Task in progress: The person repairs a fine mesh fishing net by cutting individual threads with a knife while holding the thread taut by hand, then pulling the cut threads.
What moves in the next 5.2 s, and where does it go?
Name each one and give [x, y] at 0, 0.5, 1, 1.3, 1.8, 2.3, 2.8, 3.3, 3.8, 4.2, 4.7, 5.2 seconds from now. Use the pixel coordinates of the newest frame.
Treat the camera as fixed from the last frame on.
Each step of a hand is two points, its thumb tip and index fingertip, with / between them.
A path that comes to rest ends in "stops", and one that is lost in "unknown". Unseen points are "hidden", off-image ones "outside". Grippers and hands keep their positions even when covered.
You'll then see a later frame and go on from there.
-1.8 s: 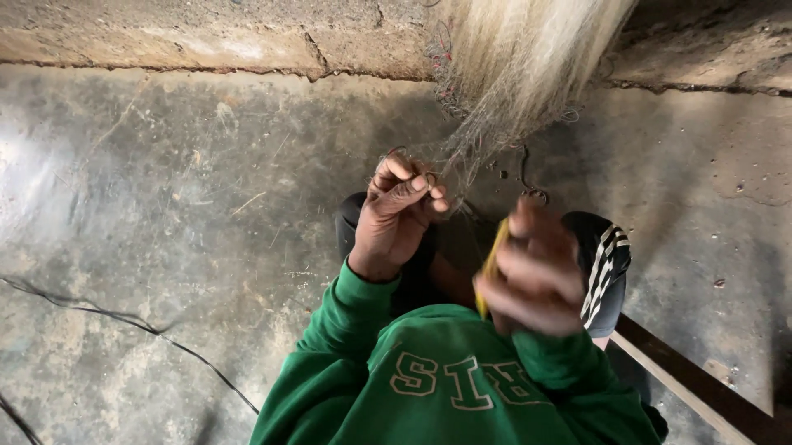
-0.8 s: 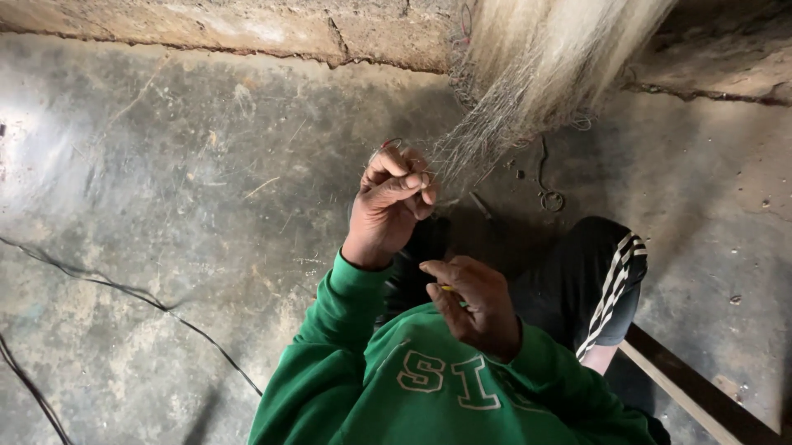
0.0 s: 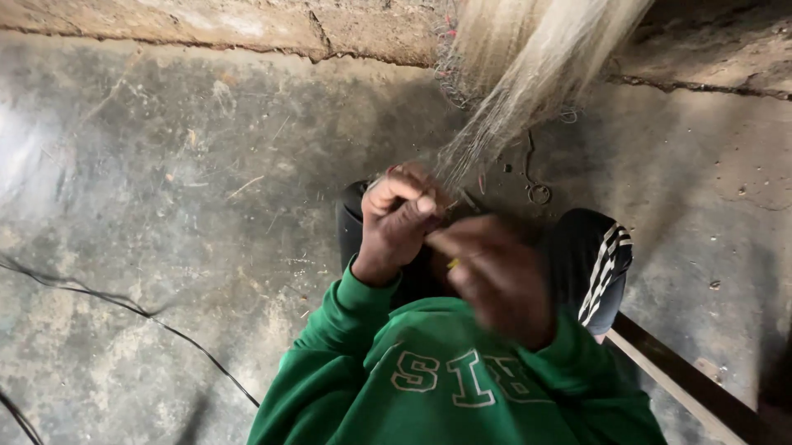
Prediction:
yellow netting needle: [453, 263] [479, 214] [475, 209] [467, 222] [629, 206] [493, 261] [561, 220] [595, 259] [635, 265] [615, 261] [607, 256] [592, 242]
fine mesh fishing net: [526, 68] [530, 75] [529, 73] [529, 77] [522, 81] [524, 76] [536, 89] [553, 99] [543, 107] [541, 111] [540, 109] [531, 101]
left hand: [431, 204]/[419, 209] [444, 200]/[433, 200] [461, 203]/[452, 204] [469, 196]/[461, 196] [462, 188]/[443, 191] [433, 187]/[429, 183] [444, 186]/[446, 184] [508, 209]/[512, 191] [532, 237]/[518, 212] [544, 232]/[534, 215] [537, 233]/[519, 211] [527, 233]/[503, 225]
right hand: [451, 269]/[430, 235] [485, 204]/[494, 213] [477, 214]/[483, 205] [476, 215]/[474, 209] [606, 208]/[608, 199] [479, 267]/[462, 246] [530, 226]/[530, 241] [568, 262]/[563, 263] [611, 267]/[608, 267] [600, 271]/[590, 272] [596, 264]/[587, 268] [582, 251]/[576, 253]

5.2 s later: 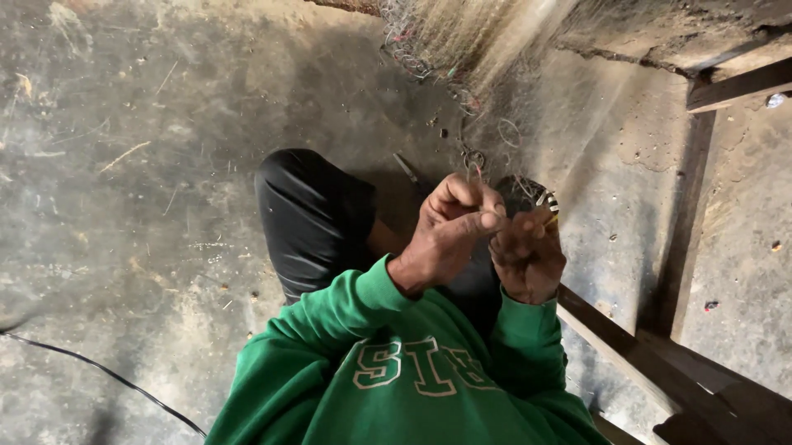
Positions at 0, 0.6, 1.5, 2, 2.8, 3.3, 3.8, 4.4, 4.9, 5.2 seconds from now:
yellow netting needle: [549, 220] [545, 225] [526, 214] [520, 219] [520, 316] [436, 306] [509, 234] [508, 216] [480, 209] [451, 285]
fine mesh fishing net: [497, 64] [502, 70] [507, 70] [508, 68] [511, 70] [508, 73] [506, 74] [514, 77] stops
left hand: [494, 216]/[468, 208] [504, 212]/[465, 196] [481, 208]/[443, 188] [489, 196]/[453, 183] [480, 221]/[467, 212] [467, 226]/[458, 201] [464, 209]/[462, 203] [471, 219]/[465, 212] [464, 212]/[461, 204] [473, 207]/[466, 198]
right hand: [540, 228]/[534, 231] [528, 238]/[520, 241] [514, 221]/[510, 230] [511, 225]/[505, 229] [511, 304]/[502, 314] [444, 307]/[417, 314] [516, 241]/[512, 235] [524, 213]/[520, 217] [485, 214]/[487, 200] [441, 301]/[437, 301]

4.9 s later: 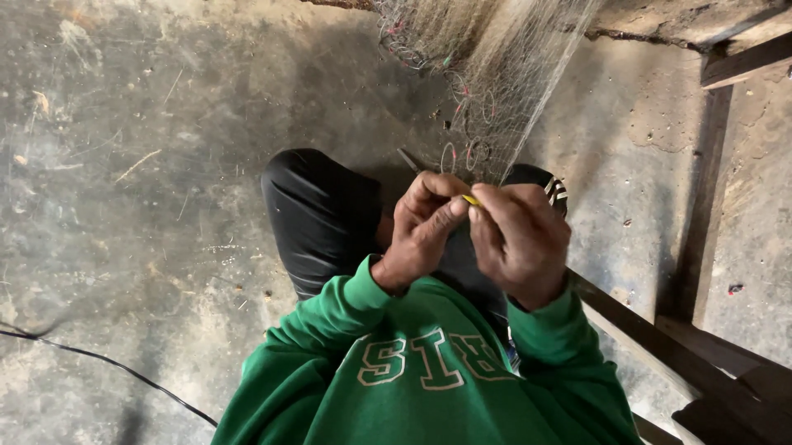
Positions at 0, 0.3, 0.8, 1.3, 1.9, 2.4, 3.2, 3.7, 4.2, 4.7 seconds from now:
yellow netting needle: [471, 200] [441, 278] [351, 413] [337, 431] [313, 430] [250, 388] [379, 58] [477, 191] [473, 188] [463, 182]
fine mesh fishing net: [495, 64] [497, 66] [494, 66] [487, 63] [487, 56] [491, 52] outside [486, 50] stops
left hand: [459, 205]/[456, 196] [466, 199]/[460, 191] [474, 203]/[450, 187] [468, 189]/[448, 179] [457, 192]/[426, 195] [463, 196]/[428, 212] [449, 190]/[436, 188] [456, 189]/[418, 201] [467, 198]/[425, 212] [467, 193]/[426, 207]
right hand: [477, 206]/[478, 191] [431, 294]/[428, 294] [369, 390]/[357, 392] [353, 413]/[349, 411] [318, 410]/[331, 418] [299, 389]/[255, 368] [423, 91]/[381, 65] [487, 188]/[487, 186] [478, 188]/[484, 181] [468, 190]/[468, 162]

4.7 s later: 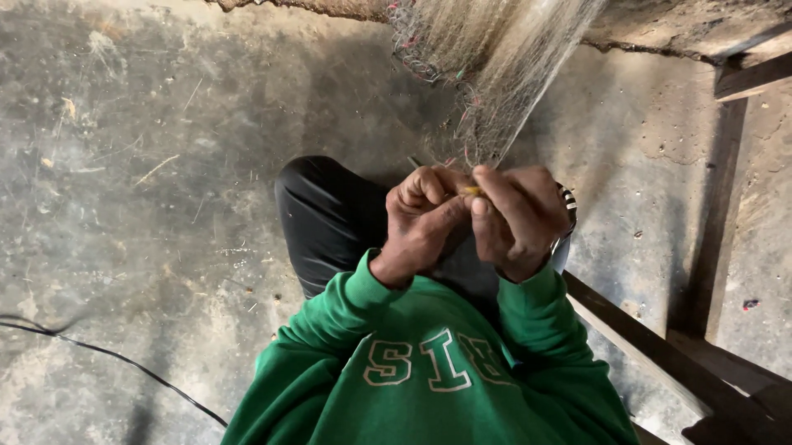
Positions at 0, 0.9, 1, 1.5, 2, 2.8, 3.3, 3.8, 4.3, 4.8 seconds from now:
yellow netting needle: [474, 192] [485, 198] [491, 210] [560, 231] [458, 279] [482, 215] [463, 219] [676, 374] [528, 238] [541, 249]
fine mesh fishing net: [501, 64] [501, 66] [502, 68] [494, 67] [503, 73] [497, 77] [502, 74] [506, 74] [507, 81] [505, 88]
left hand: [478, 202]/[437, 215] [486, 199]/[448, 215] [492, 198]/[454, 216] [470, 194]/[425, 202] [470, 220]/[440, 217] [451, 218]/[423, 229] [465, 208]/[442, 212] [487, 211]/[467, 212] [457, 213]/[454, 201] [452, 208]/[442, 203]
right hand: [479, 200]/[480, 172] [477, 202]/[486, 196] [485, 217]/[489, 218] [554, 236]/[557, 221] [443, 282]/[438, 259] [489, 207]/[491, 209] [467, 216]/[469, 207] outside/[709, 413] [546, 231]/[529, 230] [564, 231]/[553, 237]

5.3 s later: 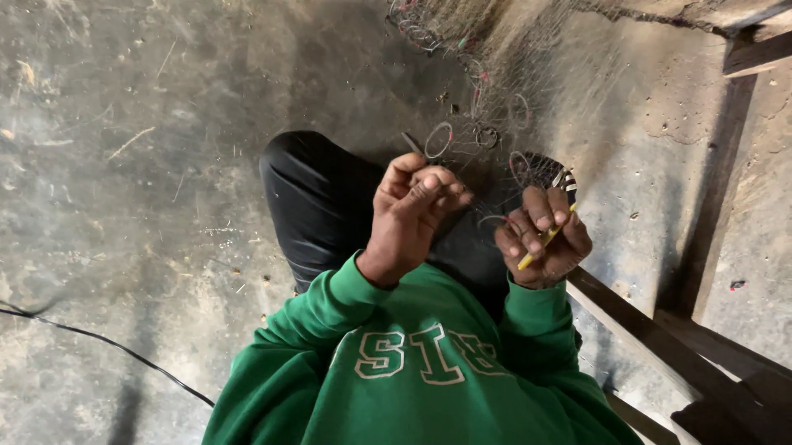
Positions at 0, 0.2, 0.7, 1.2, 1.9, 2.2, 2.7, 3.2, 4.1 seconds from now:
yellow netting needle: [547, 237] [546, 237] [537, 258] [540, 278] [533, 265] [531, 268] [535, 263] [526, 267] [523, 267]
fine mesh fishing net: [510, 62] [506, 60] [508, 46] [510, 39] stops
left hand: [433, 181]/[422, 162] [434, 184]/[428, 165] [447, 177]/[451, 199] [457, 203]/[464, 212] [424, 188]/[432, 203] [423, 188]/[434, 202] [424, 184]/[425, 198] [420, 183]/[425, 202] [422, 184]/[432, 199]
right hand: [575, 217]/[563, 223] [573, 219]/[563, 223] [563, 243]/[550, 249] [570, 259]/[557, 265] [559, 250]/[545, 258] [558, 250]/[544, 258] [563, 245]/[548, 253] [552, 248]/[540, 255] [546, 248]/[533, 256]

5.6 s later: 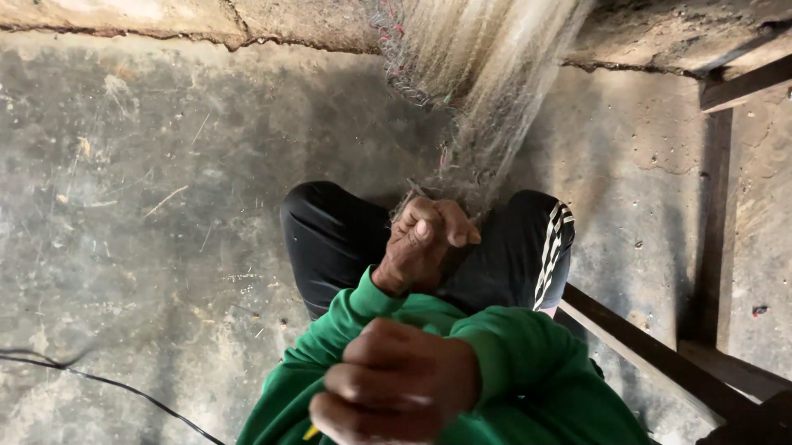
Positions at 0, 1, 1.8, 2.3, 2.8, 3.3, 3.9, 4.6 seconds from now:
yellow netting needle: [312, 430] [468, 225] [491, 226] [511, 215] [518, 206] [509, 208] [506, 201] [494, 211]
fine mesh fishing net: [491, 74] [485, 84] [480, 84] [484, 79] [490, 66] [494, 57] [485, 64] [481, 63]
left hand: [426, 226]/[432, 238] [425, 233]/[430, 247] [401, 221]/[415, 231] [403, 216]/[416, 231] [393, 204]/[406, 215] [434, 190]/[426, 185] [410, 197]/[410, 198] [445, 214]/[426, 179]
right hand: [333, 420]/[320, 403] [478, 219]/[484, 228] [499, 230]/[501, 223] [481, 214]/[480, 203] [488, 217]/[482, 221] [474, 212]/[471, 219] [469, 208]/[467, 213] [457, 201]/[460, 207]

